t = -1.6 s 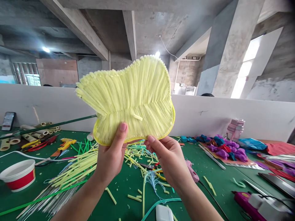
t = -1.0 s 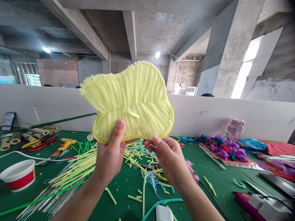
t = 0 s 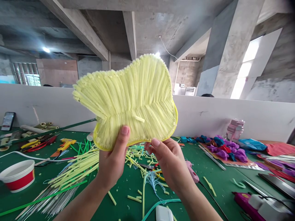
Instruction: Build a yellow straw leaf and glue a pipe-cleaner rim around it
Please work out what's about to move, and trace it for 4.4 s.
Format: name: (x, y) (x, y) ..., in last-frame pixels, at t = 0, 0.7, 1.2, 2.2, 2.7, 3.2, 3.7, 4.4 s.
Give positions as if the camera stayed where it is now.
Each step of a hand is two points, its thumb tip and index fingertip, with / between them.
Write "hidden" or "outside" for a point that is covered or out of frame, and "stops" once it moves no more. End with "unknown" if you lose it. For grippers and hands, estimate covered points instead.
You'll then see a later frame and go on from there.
yellow leaf with green wire stem: (132, 104) (131, 104) (140, 107) (156, 110) (161, 110) (161, 107) (141, 110) (152, 140)
left hand: (126, 127)/(115, 109) (125, 125)/(114, 108) (130, 131)/(123, 116) (120, 120)/(133, 114) (128, 123)/(128, 137) (132, 125)/(140, 132) (133, 127)/(135, 121) (134, 146)/(140, 132)
right hand: (153, 140)/(149, 142) (155, 142)/(150, 138) (151, 141)/(148, 138) (152, 137)/(153, 137) (155, 135)/(157, 133) (163, 128)/(158, 130) (161, 125)/(153, 125) (169, 133)/(163, 127)

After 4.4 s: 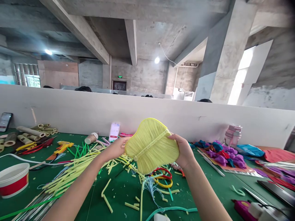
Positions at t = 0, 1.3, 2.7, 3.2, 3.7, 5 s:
yellow leaf with green wire stem: (151, 145) (153, 158) (151, 164) (145, 165) (139, 172) (136, 178)
left hand: (133, 150)/(139, 136) (139, 154)/(137, 158) (133, 158)/(136, 157) (138, 138)/(141, 137) (140, 147)/(146, 140) (143, 154)/(143, 141)
right hand: (168, 138)/(162, 131) (164, 142)/(157, 134) (163, 144)/(155, 135) (155, 141)/(150, 136) (152, 148)/(152, 142) (157, 156)/(151, 157)

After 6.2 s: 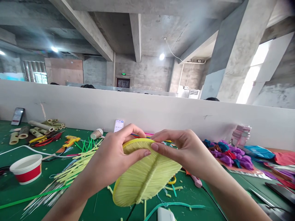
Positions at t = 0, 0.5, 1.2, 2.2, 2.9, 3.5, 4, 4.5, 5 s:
left hand: (151, 150)/(145, 139) (153, 149)/(147, 140) (155, 151)/(150, 140) (146, 144)/(146, 150) (143, 140)/(143, 144) (147, 151)/(145, 150) (149, 147)/(147, 143) (157, 153)/(153, 153) (156, 150)/(152, 150)
right hand: (151, 146)/(149, 148) (150, 145)/(149, 146) (149, 145)/(146, 144) (148, 148)/(147, 150) (166, 157)/(152, 139) (176, 138)/(171, 137) (164, 140)/(173, 139) (173, 144)/(172, 141) (162, 145)/(154, 143)

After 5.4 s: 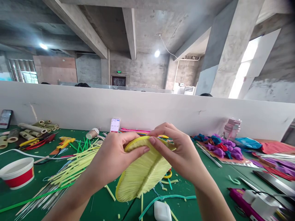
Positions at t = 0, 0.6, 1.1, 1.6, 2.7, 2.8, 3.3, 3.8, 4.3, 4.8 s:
yellow leaf with green wire stem: (143, 168) (143, 170) (136, 157) (140, 153) (136, 156) (138, 156) (148, 142) (165, 131) (164, 130) (166, 128)
left hand: (150, 147)/(145, 148) (149, 146)/(147, 149) (128, 127)/(130, 131) (130, 127)/(131, 130) (134, 132)/(131, 137) (137, 132)/(136, 136) (137, 130)/(141, 126) (147, 153)/(151, 143) (145, 153)/(147, 153) (143, 150)/(144, 150)
right hand: (151, 139)/(148, 139) (150, 142)/(148, 144) (150, 140)/(143, 135) (151, 133)/(150, 136) (145, 142)/(144, 141) (145, 143)/(142, 134) (166, 121)/(162, 123) (191, 113)/(185, 116) (191, 113)/(185, 116) (194, 112)/(188, 116)

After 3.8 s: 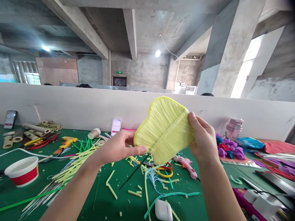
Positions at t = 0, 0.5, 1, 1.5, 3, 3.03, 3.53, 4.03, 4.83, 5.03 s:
yellow leaf with green wire stem: (165, 130) (165, 129) (166, 127) (166, 123) (120, 141) (120, 143) (129, 157) (130, 159) (130, 177) (129, 188)
pink hot glue gun: (185, 164) (185, 164) (185, 164) (185, 164) (185, 164) (185, 164) (184, 162) (179, 157) (169, 148) (165, 151)
left hand: (148, 151)/(152, 142) (146, 151)/(148, 152) (144, 149)/(145, 149) (138, 129)/(140, 135) (120, 123)/(115, 122) (121, 125)/(116, 124) (136, 138)/(131, 137) (138, 142)/(134, 141) (124, 156)/(124, 154) (125, 159)/(126, 159)
right hand: (191, 113)/(186, 116) (191, 112)/(185, 115) (194, 112)/(188, 116) (193, 113)/(187, 116) (153, 140)/(154, 144) (155, 141)/(156, 146) (179, 161)/(190, 170) unknown

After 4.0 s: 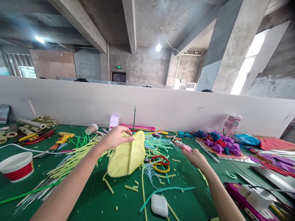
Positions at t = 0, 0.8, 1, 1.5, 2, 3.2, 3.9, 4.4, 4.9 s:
yellow leaf with green wire stem: (127, 155) (126, 173) (125, 184) stops
pink hot glue gun: (177, 153) (166, 144) (162, 147) (154, 152) (151, 153) (152, 152) (154, 150) (155, 149) (156, 148)
left hand: (135, 138)/(131, 137) (120, 152)/(121, 150) (121, 155)/(123, 155) (123, 160)/(125, 159) (124, 161)/(125, 163) stops

